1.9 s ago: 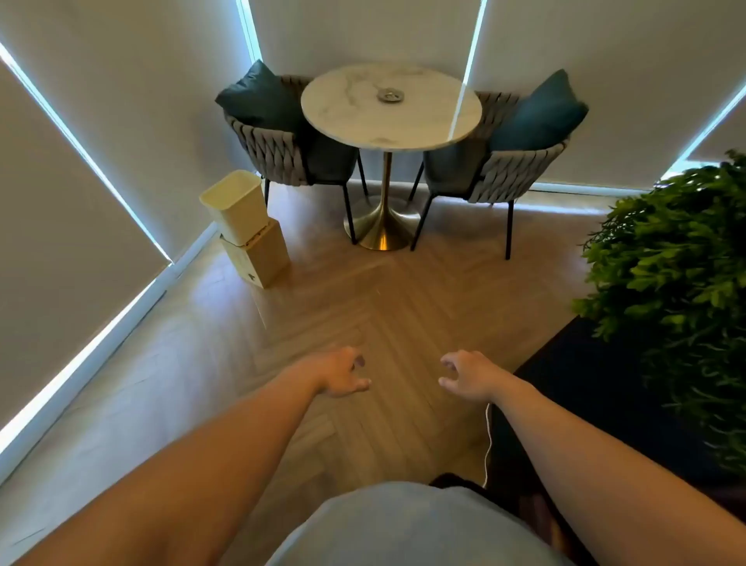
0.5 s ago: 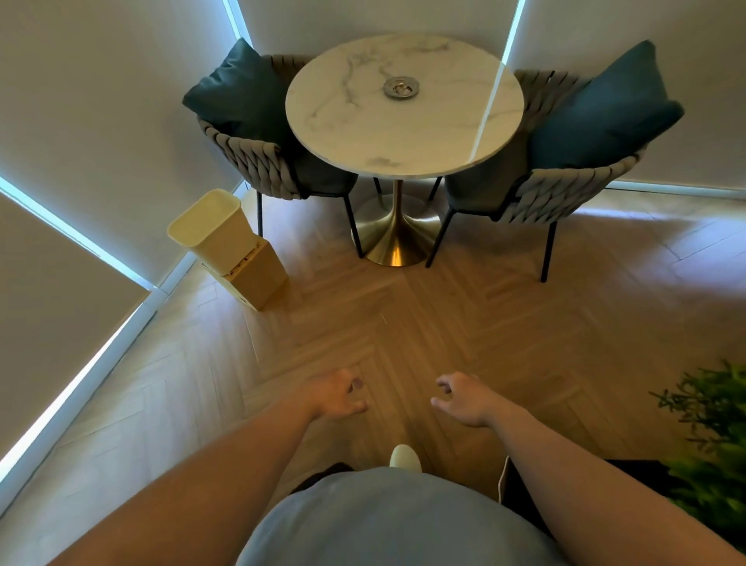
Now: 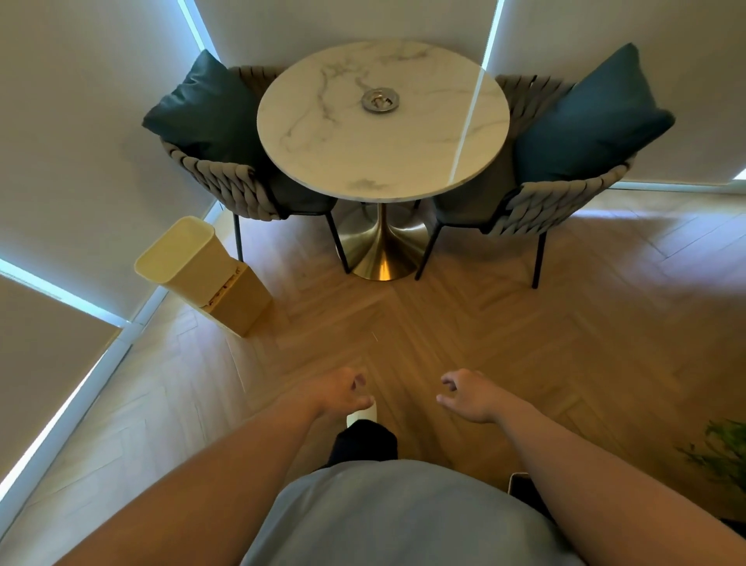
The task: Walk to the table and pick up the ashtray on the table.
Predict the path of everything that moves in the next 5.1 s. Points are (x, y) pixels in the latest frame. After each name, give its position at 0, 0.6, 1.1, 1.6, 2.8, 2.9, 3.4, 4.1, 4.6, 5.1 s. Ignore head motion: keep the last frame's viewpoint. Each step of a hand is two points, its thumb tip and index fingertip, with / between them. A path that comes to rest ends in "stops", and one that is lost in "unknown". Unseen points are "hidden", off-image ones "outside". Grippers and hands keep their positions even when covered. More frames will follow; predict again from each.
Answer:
left hand: (375, 398)/(364, 382) (338, 306)/(334, 299) (338, 262)/(334, 259) (362, 199)/(355, 202) (357, 126)/(355, 131) (356, 120)/(354, 124) (363, 102)/(357, 99) (374, 107)/(366, 86) (377, 110)/(370, 88) (377, 109)/(370, 93)
right hand: (435, 394)/(442, 375) (392, 305)/(403, 295) (391, 258)/(398, 252) (402, 197)/(409, 197) (395, 123)/(404, 128) (395, 118)/(403, 122) (394, 96)/(402, 95) (384, 109)/(398, 89) stops

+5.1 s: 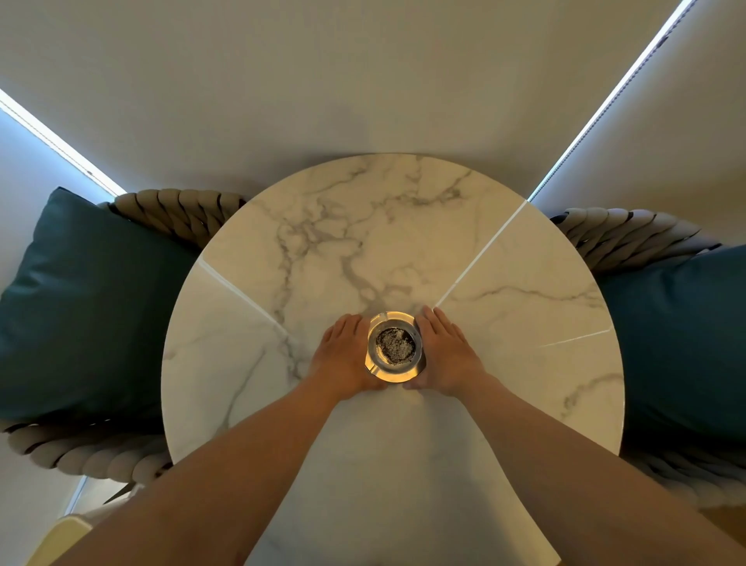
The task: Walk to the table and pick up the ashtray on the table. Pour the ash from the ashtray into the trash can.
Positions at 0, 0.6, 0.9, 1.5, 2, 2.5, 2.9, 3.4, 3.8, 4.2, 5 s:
round metal ashtray: (395, 345) (394, 396) (395, 427) (380, 469) (379, 491) outside outside outside outside outside outside
left hand: (390, 382)/(371, 321) (386, 445)/(370, 372) (389, 479)/(371, 399) (371, 530)/(354, 439) (364, 554)/(355, 457) outside/(378, 542) outside outside outside outside outside
right hand: (398, 384)/(418, 312) (400, 443)/(419, 360) (402, 477)/(419, 384) (386, 525)/(409, 423) (382, 556)/(412, 448) outside/(437, 521) outside outside outside outside outside

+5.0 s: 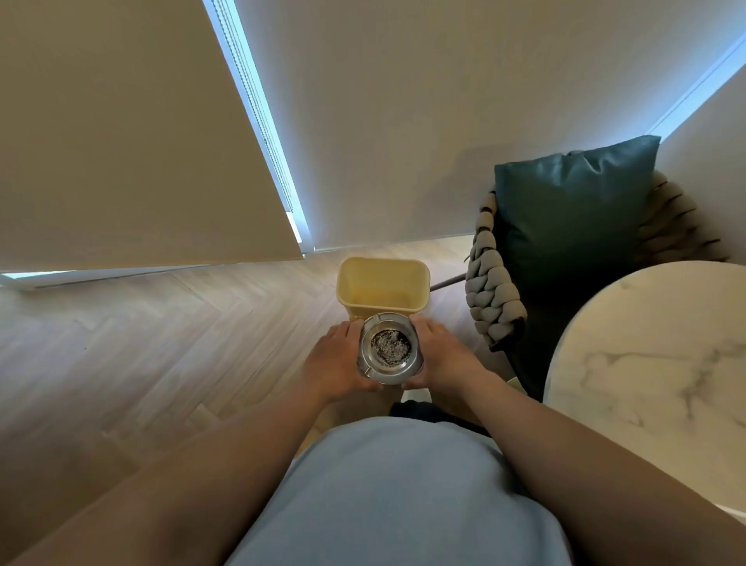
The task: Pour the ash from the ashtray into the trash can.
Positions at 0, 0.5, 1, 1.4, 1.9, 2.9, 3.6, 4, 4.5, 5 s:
round metal ashtray: (389, 348) (411, 297) (393, 282) (382, 280) (386, 277) (385, 280) (388, 280) stops
left hand: (389, 389)/(368, 328) (414, 331)/(388, 279) (391, 305)/(377, 263) (377, 301)/(367, 262) (380, 299)/(372, 262) (376, 300)/(372, 262) (357, 306)/(355, 251) stops
right hand: (399, 386)/(406, 318) (423, 330)/(423, 272) (398, 311)/(410, 265) (385, 304)/(398, 261) (386, 298)/(395, 262) (401, 288)/(402, 290) (405, 287)/(405, 288) (405, 286)/(406, 287) (407, 281)/(408, 280) (406, 287)/(407, 288)

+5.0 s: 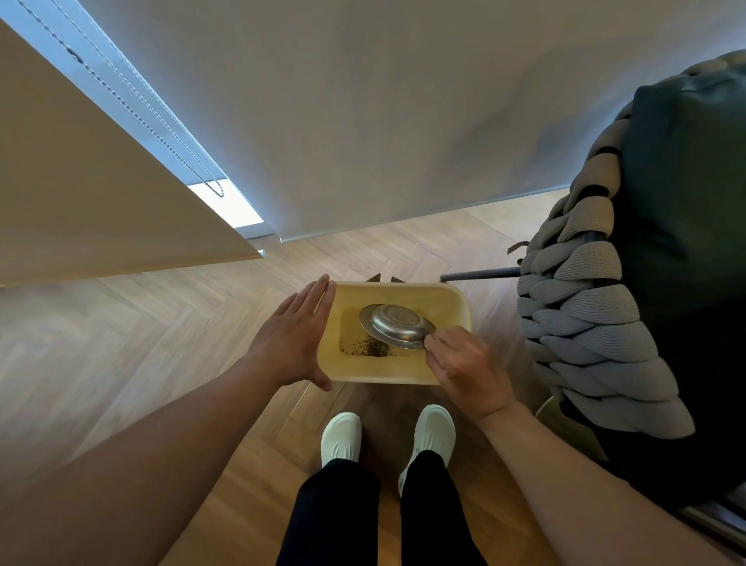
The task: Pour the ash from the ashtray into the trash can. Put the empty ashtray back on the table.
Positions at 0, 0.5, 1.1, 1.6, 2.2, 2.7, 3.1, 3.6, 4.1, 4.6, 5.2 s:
round metal ashtray: (397, 326) (398, 326) (406, 330) (410, 328) (395, 329) (385, 339) (380, 338) (379, 341) (384, 357) (386, 450) outside
left hand: (339, 387)/(330, 278) (339, 386)/(331, 276) (340, 388)/(331, 277) (349, 372)/(336, 278) (378, 369)/(364, 289) (376, 383)/(362, 302) (369, 388)/(357, 307) (365, 393)/(354, 309) (375, 439)/(356, 310) (340, 565)/(323, 405) outside
right hand: (431, 348)/(432, 349) (434, 350)/(432, 349) (435, 343)/(433, 350) (440, 346)/(438, 344) (428, 347)/(426, 348) (415, 363)/(424, 307) (390, 392)/(406, 307) (393, 395)/(406, 326) (403, 422)/(421, 331) (410, 557)/(442, 437) outside

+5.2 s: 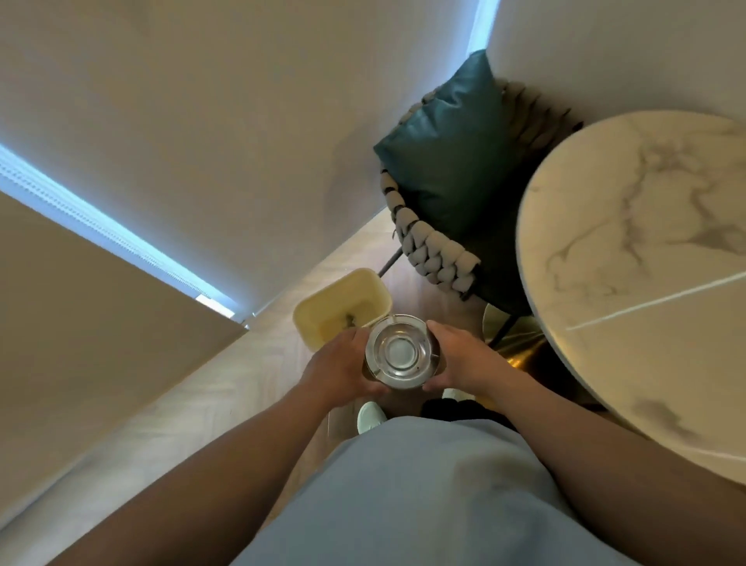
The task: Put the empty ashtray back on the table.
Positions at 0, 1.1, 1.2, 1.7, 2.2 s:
round metal ashtray: (402, 351) (692, 485) (695, 475) (704, 376) (721, 308)
left hand: (396, 394)/(385, 335) (670, 516)/(687, 448) (670, 506)/(689, 439) (689, 399)/(696, 348) (703, 326)/(703, 284)
right hand: (421, 391)/(419, 342) (691, 542)/(711, 479) (693, 532)/(715, 467) (700, 412)/(726, 373) (719, 343)/outside

